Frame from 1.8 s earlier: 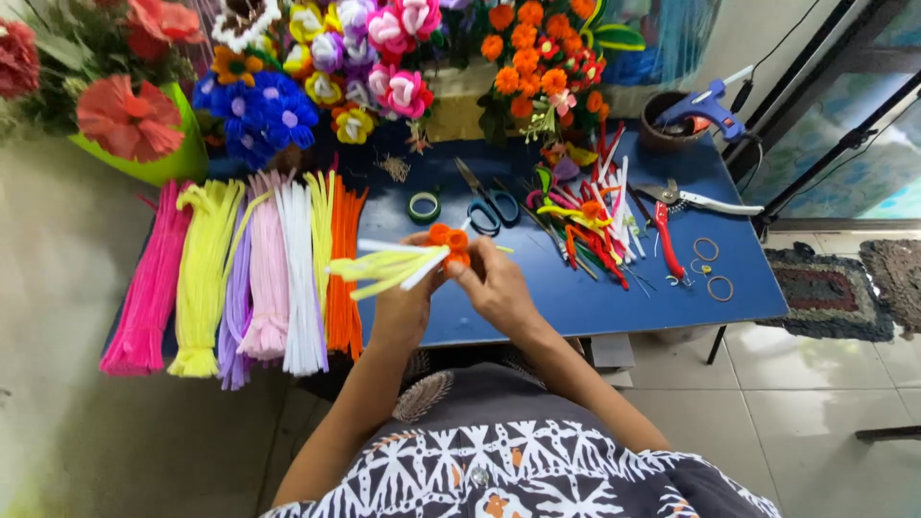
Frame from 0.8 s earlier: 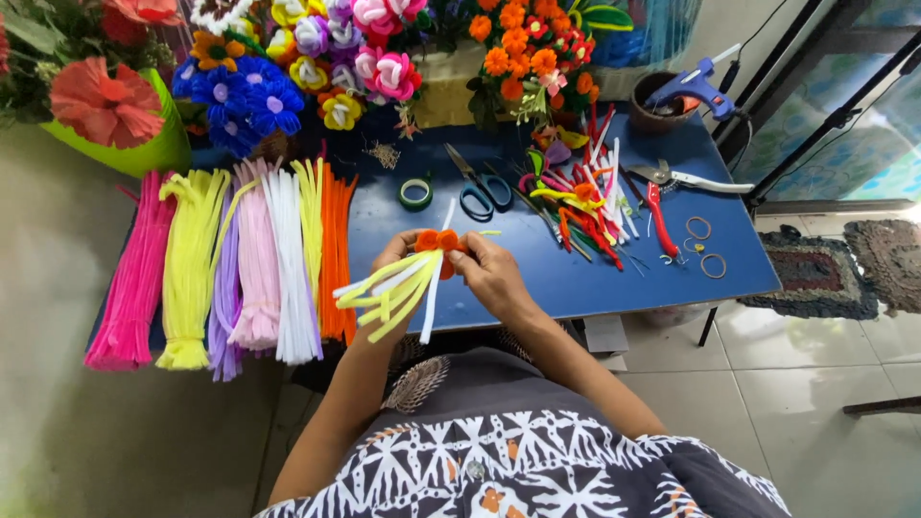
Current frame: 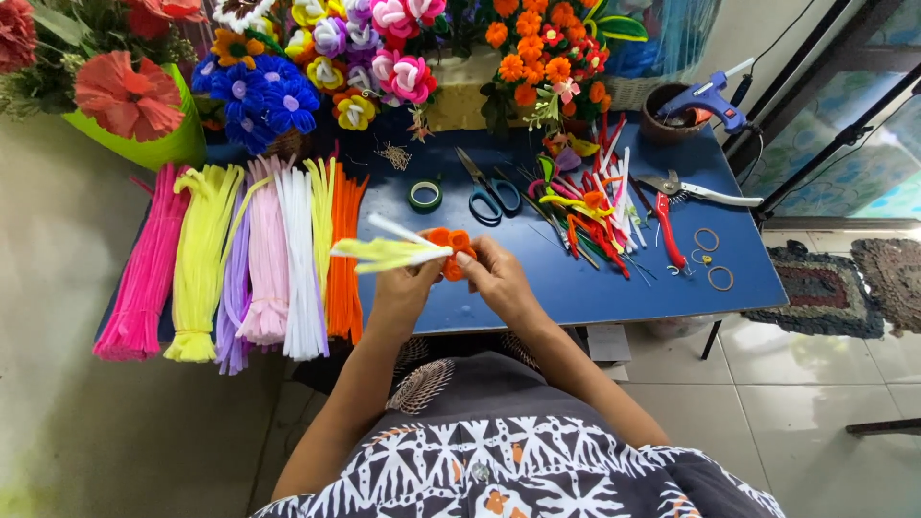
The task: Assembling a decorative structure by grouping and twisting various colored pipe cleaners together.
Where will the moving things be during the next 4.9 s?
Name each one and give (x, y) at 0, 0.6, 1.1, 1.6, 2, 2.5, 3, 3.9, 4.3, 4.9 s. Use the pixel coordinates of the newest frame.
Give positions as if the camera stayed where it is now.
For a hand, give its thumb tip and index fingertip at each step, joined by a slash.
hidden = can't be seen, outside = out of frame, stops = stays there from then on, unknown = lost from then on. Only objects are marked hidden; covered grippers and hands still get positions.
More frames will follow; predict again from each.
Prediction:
yellow and white pipe cleaner bunch with orange flower: (442, 252) (456, 262) (467, 258) (466, 262) (473, 273) (446, 251) (462, 258) (462, 274) stops
left hand: (449, 252)/(442, 235) (463, 260)/(460, 248) (455, 258)/(453, 234) (457, 266)/(461, 246) (470, 267)/(478, 252) (454, 256)/(453, 249) (467, 264)/(463, 269) (455, 268)/(460, 267) (458, 270)/(456, 277) (460, 272)/(459, 280)
right hand: (460, 255)/(457, 258) (470, 250)/(466, 254) (465, 248)/(460, 262) (464, 244)/(461, 247) (470, 249)/(467, 252) (445, 263)/(452, 250) (458, 265)/(468, 260) (476, 262)/(475, 259) (467, 271)/(463, 261) (467, 273)/(462, 270)

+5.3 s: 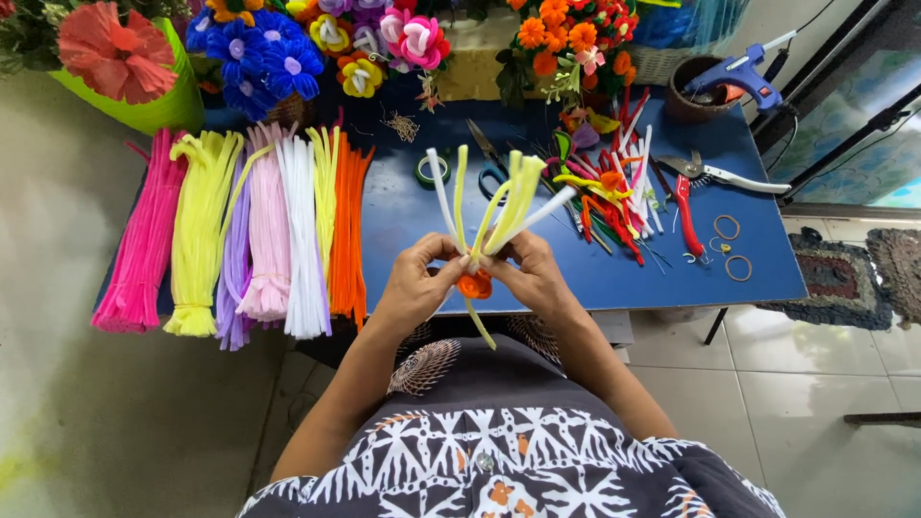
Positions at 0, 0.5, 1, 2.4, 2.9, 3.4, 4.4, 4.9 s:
yellow and white pipe cleaner bunch with orange flower: (475, 260) (477, 258) (479, 251) (476, 266) (467, 256) (466, 261) (451, 261) (466, 274)
left hand: (468, 255)/(466, 262) (478, 266)/(459, 258) (476, 267)/(471, 263) (464, 268)/(464, 263) (459, 253)/(453, 240) (468, 256)/(470, 239) (452, 246)/(453, 239) (475, 262)/(476, 259)
right hand: (477, 260)/(475, 249) (479, 257)/(480, 247) (476, 254)/(477, 240) (479, 264)/(477, 252) (476, 255)/(468, 247) (472, 264)/(468, 259) (475, 270)/(463, 264) (505, 281)/(487, 263)

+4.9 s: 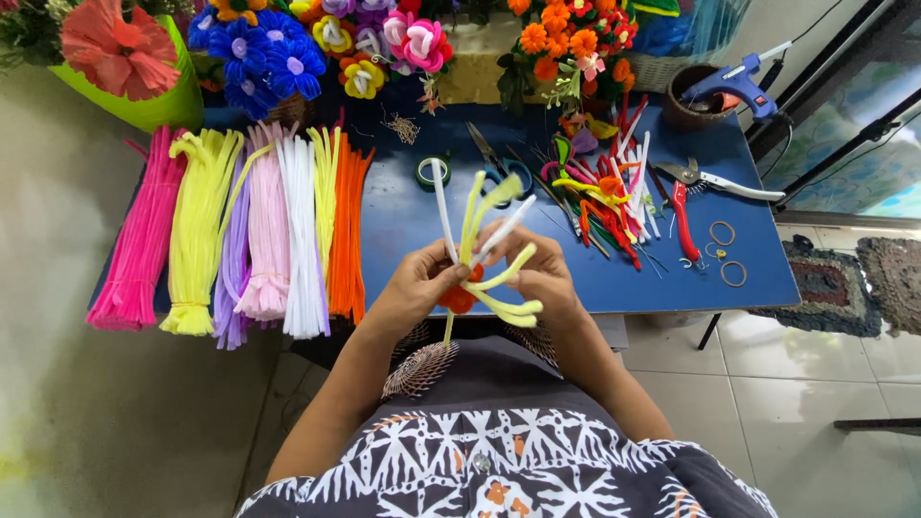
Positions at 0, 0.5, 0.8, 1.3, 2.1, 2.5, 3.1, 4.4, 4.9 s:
yellow and white pipe cleaner bunch with orange flower: (466, 275) (460, 268) (466, 272) (470, 265) (470, 257) (478, 260) (474, 261) (466, 255) (473, 266)
left hand: (475, 263)/(477, 260) (467, 257)/(469, 254) (475, 265)/(475, 247) (472, 261)/(464, 246) (467, 258)/(463, 228) (469, 258)/(471, 238) (467, 259)/(469, 256) (464, 244)/(473, 228) (473, 261)/(476, 253)
right hand: (506, 282)/(488, 263) (510, 232)/(512, 181) (474, 249)/(475, 242) (479, 242)/(468, 234) (475, 246)/(469, 247) (494, 230)/(487, 232) (499, 230)/(488, 234) (480, 242)/(472, 244) (476, 238)/(471, 234)

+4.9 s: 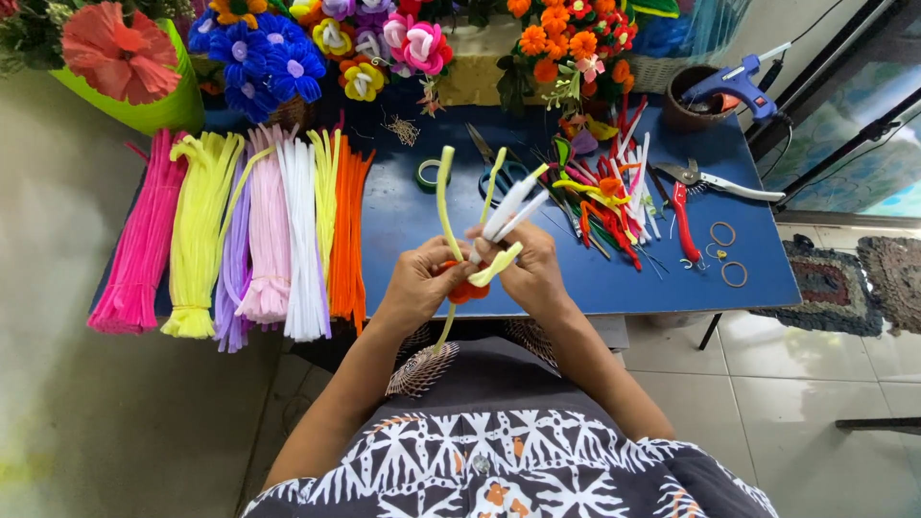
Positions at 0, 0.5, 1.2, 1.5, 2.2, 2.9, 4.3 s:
yellow and white pipe cleaner bunch with orange flower: (473, 269) (450, 247) (461, 256) (459, 255) (442, 248) (439, 239) (462, 250)
left hand: (473, 264)/(476, 255) (453, 242)/(452, 233) (462, 254)/(464, 246) (456, 251)/(460, 247) (438, 237)/(441, 232) (439, 236)/(435, 220) (459, 249)/(466, 233)
right hand: (476, 241)/(471, 236) (465, 249)/(457, 247) (492, 228)/(484, 234) (492, 226)/(480, 228) (476, 240)/(474, 243) (453, 269)/(444, 238) (469, 240)/(465, 244)

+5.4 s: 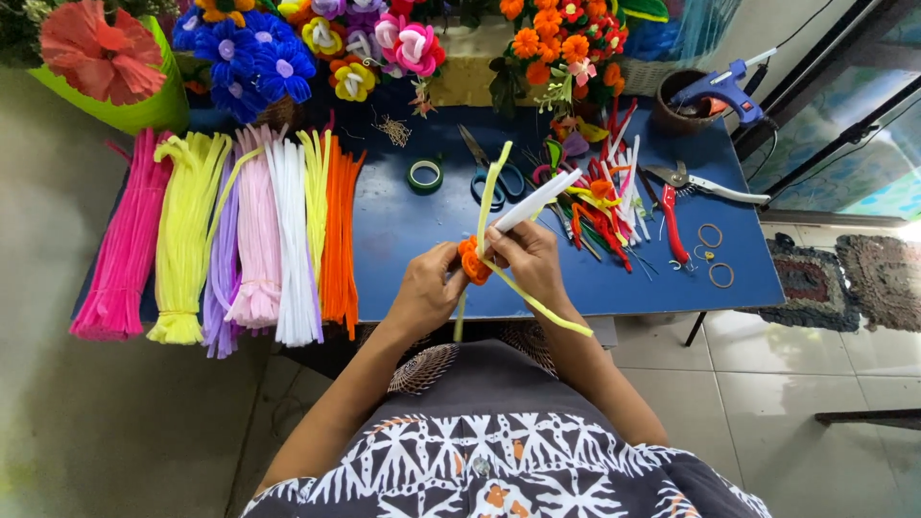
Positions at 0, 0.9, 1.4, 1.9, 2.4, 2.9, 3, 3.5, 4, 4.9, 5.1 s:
yellow and white pipe cleaner bunch with orange flower: (481, 252) (461, 234) (470, 228) (474, 226) (473, 212) (472, 228) (469, 228) (459, 220) (446, 223) (451, 247) (445, 245)
left hand: (474, 265)/(477, 264) (456, 241)/(464, 261) (470, 241)/(474, 253) (469, 245)/(469, 259) (457, 223)/(473, 242) (473, 240)/(484, 247) (473, 238)/(482, 243) (462, 237)/(456, 246) (449, 229)/(443, 202) (449, 249)/(449, 228) (444, 246)/(447, 227)
right hand: (489, 229)/(487, 233) (492, 204)/(483, 195) (472, 244)/(476, 225) (478, 233)/(490, 236) (478, 216)/(484, 218) (486, 233)/(478, 224) (483, 235)/(479, 227) (472, 224)/(470, 226) (467, 238)/(449, 222) (479, 219)/(464, 184) (454, 236)/(443, 228)

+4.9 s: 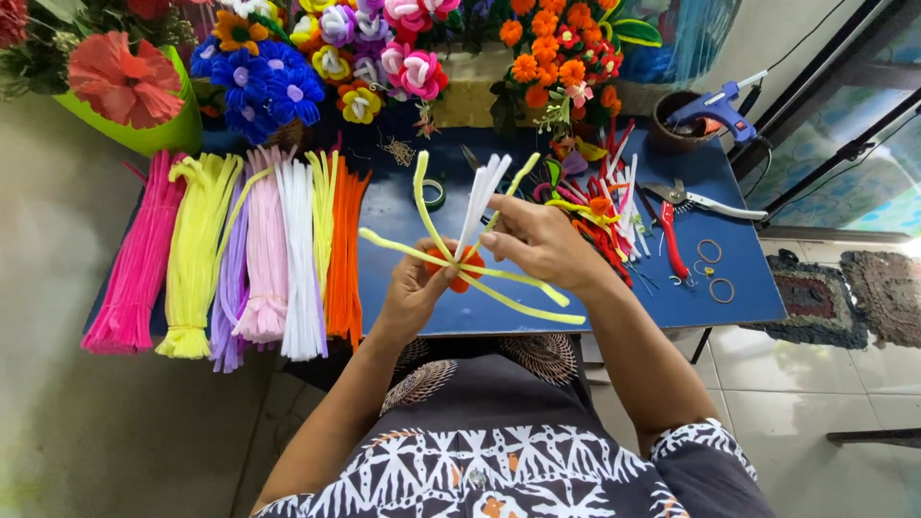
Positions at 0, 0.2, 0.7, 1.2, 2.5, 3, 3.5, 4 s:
yellow and white pipe cleaner bunch with orange flower: (456, 263) (450, 261) (449, 270) (463, 264) (456, 270) (493, 275) (497, 275) (485, 272)
left hand: (454, 266)/(454, 245) (449, 262)/(452, 244) (448, 253)/(450, 253) (416, 240)/(356, 220) (470, 190)/(475, 183) (466, 195)/(466, 185) (443, 185)/(456, 184) (443, 179)/(455, 177)
right hand: (483, 236)/(469, 203) (459, 253)/(449, 245) (460, 279)/(446, 284) (468, 243)/(485, 257) (462, 263)/(462, 249) (495, 240)/(496, 238) (495, 238)/(498, 240) (479, 236)/(484, 249)

